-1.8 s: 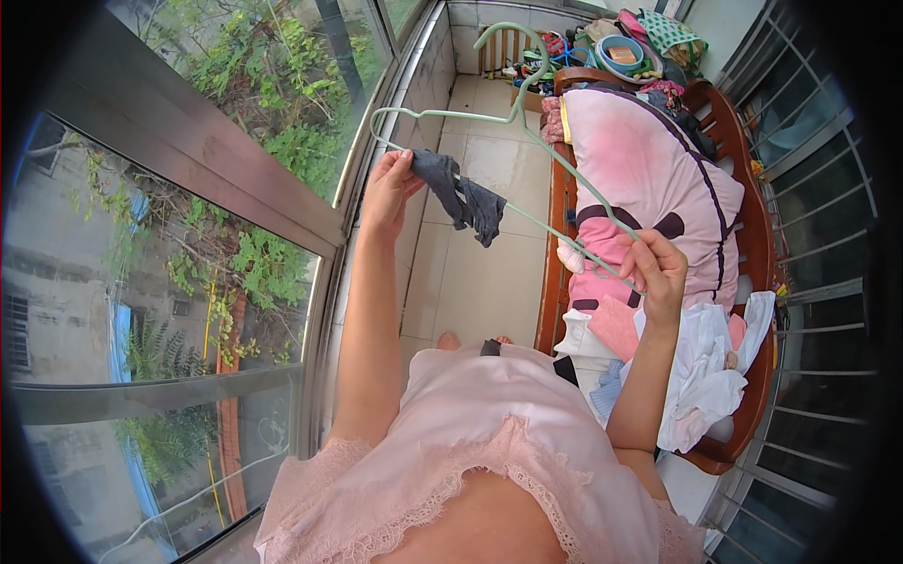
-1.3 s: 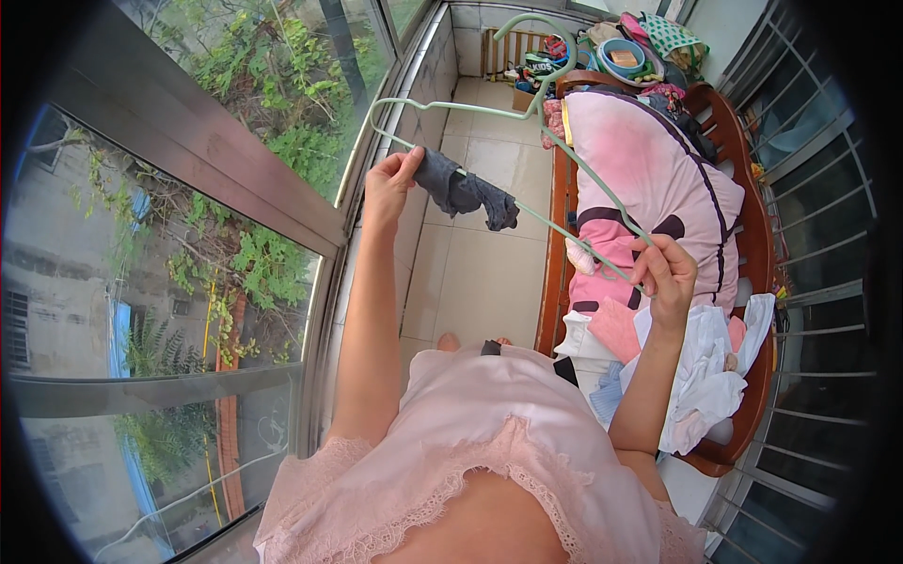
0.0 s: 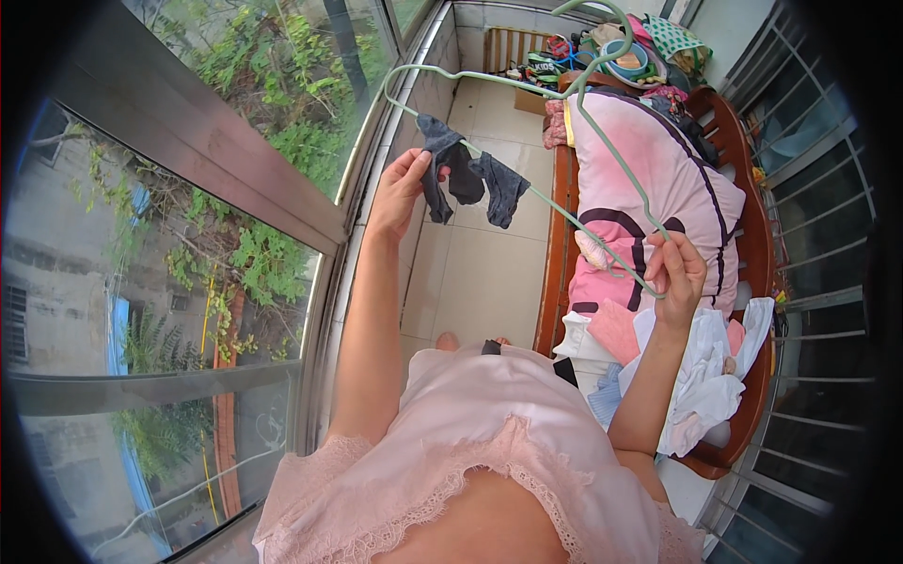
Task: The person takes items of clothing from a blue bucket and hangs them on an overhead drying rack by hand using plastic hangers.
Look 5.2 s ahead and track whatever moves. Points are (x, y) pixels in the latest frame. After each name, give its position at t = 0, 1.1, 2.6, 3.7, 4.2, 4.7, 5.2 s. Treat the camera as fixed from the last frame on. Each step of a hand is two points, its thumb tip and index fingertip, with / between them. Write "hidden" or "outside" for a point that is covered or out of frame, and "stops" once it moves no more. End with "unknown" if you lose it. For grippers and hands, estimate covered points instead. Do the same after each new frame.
light green plastic hanger: hidden (531, 179) outside hidden hidden hidden hidden
dark gray sock: (439, 162) (447, 137) outside hidden hidden hidden hidden
dark gray sock: hidden (497, 186) outside hidden hidden hidden hidden
pink plush hair clip: hidden (592, 242) (640, 14) hidden hidden hidden hidden
left hand: (427, 154)/(436, 162) (473, 167)/(472, 176) outside unknown

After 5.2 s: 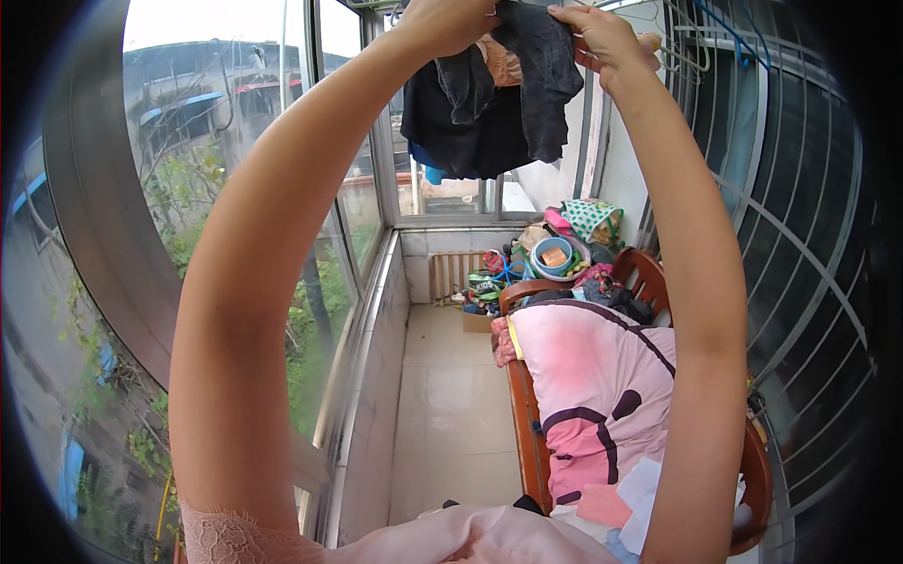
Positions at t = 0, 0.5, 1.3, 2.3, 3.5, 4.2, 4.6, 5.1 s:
light green plastic hanger: (505, 6) (505, 6) (505, 6) (505, 6) (505, 6) (505, 6) (478, 1) (550, 4)
dark gray sock: (466, 82) (466, 82) (466, 82) (466, 82) (466, 82) (466, 82) (466, 82) (488, 70)
dark gray sock: (545, 76) (556, 68) (586, 71) (591, 85) (570, 84) (560, 73) (615, 54) (615, 54)
left hand: (503, 8)/outside outside (527, 7)/outside (559, 60)/(561, 67) (558, 74)/(547, 78) (550, 87)/(537, 104) (404, 15)/(373, 20) (447, 10)/outside
right hand: (554, 6)/(558, 16) (587, 29)/(582, 37) (617, 23)/(607, 24) (619, 39)/(611, 53) (578, 59)/(577, 64) (575, 65)/(594, 73) (477, 23)/(491, 24) (472, 23)/(486, 22)

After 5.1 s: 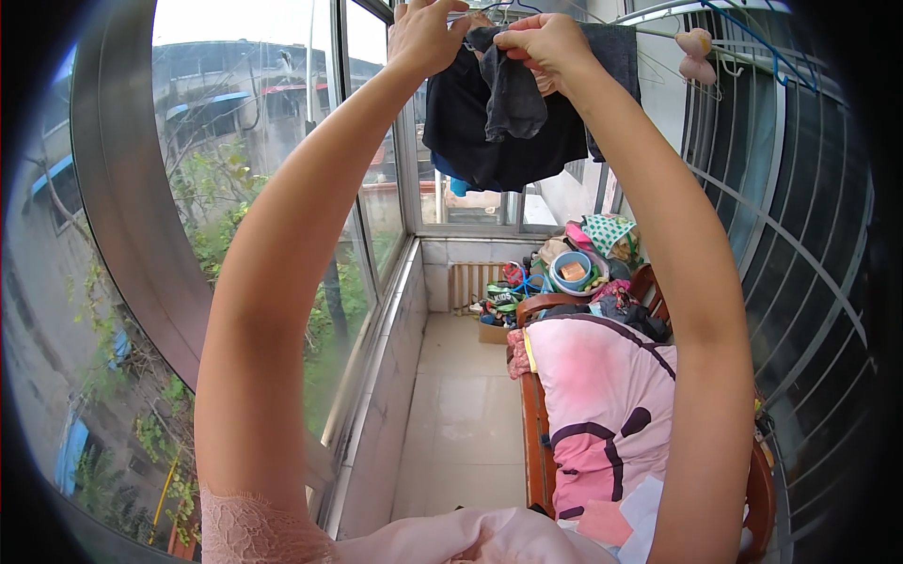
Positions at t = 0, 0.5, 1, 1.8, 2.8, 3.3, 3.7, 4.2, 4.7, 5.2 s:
light green plastic hanger: (571, 20) (600, 27) stops
dark gray sock: (511, 85) (525, 91) (528, 85) (556, 78) hidden hidden hidden hidden hidden hidden
pink plush hair clip: (696, 56) (696, 56) (696, 56) (696, 56) (696, 56) (696, 56) (696, 56) (696, 56) (524, 562) (489, 521)
left hand: (473, 25)/(463, 12) (492, 32)/(497, 33) (491, 33)/(503, 34) (508, 31)/(510, 26) unknown
right hand: (496, 38)/(510, 37) (528, 39)/(537, 43) (537, 23)/(532, 30) (555, 5)/(555, 13) unknown

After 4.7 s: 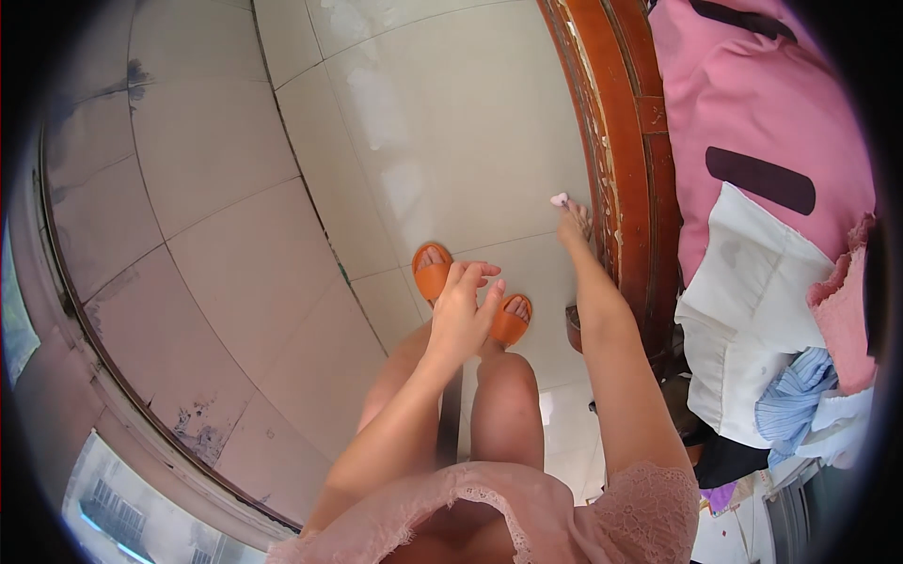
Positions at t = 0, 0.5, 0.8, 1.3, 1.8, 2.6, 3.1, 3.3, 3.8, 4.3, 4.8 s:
pink plush hair clip: (562, 202) (481, 260) hidden hidden hidden hidden hidden hidden hidden hidden hidden
left hand: (502, 283)/(496, 273) (467, 238)/(473, 212) unknown
right hand: (563, 222)/(561, 202) (523, 328)/(535, 271) unknown

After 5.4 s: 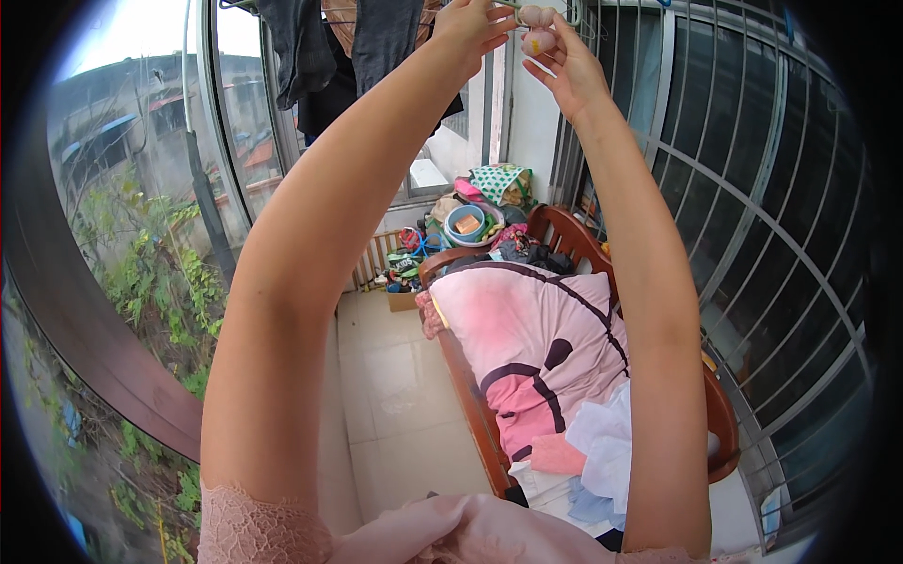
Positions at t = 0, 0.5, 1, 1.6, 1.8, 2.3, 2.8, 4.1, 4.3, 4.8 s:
light green plastic hanger: (505, 4) outside hidden hidden hidden hidden hidden hidden hidden hidden
pink plush hair clip: (538, 31) (580, 29) hidden hidden hidden hidden hidden hidden hidden hidden
left hand: outside (510, 123)/(525, 134) (567, 458)/(572, 461) outside outside outside outside outside outside unknown
right hand: (560, 19)/(538, 27) (551, 140)/(538, 137) (560, 486)/(579, 467) outside outside outside outside outside unknown

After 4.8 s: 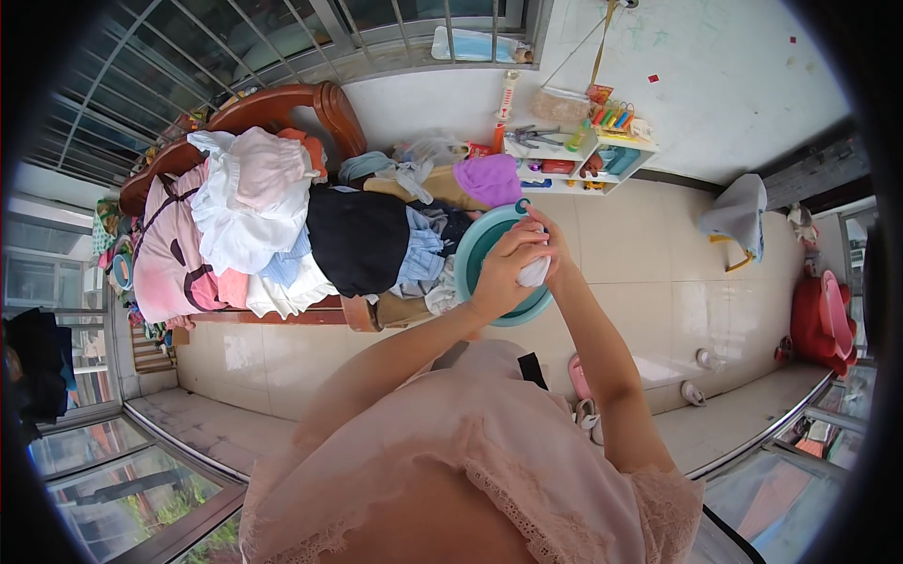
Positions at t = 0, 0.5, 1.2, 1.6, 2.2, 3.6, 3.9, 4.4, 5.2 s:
small white printed shirt: (535, 269) (524, 242) (515, 242) (339, 254) (168, 379) (133, 434) (130, 411) (152, 422) (156, 429)
left hand: (540, 272)/(551, 250) (537, 286)/(550, 284) (524, 289)/(535, 286) (327, 262)/(329, 247) (166, 383)/(164, 369) (138, 455)/(139, 451) (138, 443)/(145, 441) (137, 440)/(139, 432) (159, 434)/(162, 435)
right hand: (536, 207)/(537, 225) (493, 220)/(502, 236) (495, 215)/(500, 230) (351, 234)/(341, 216) (163, 376)/(162, 352) (107, 395)/(112, 399) (113, 410)/(117, 413) (134, 393)/(136, 386) (127, 397)/(133, 403)

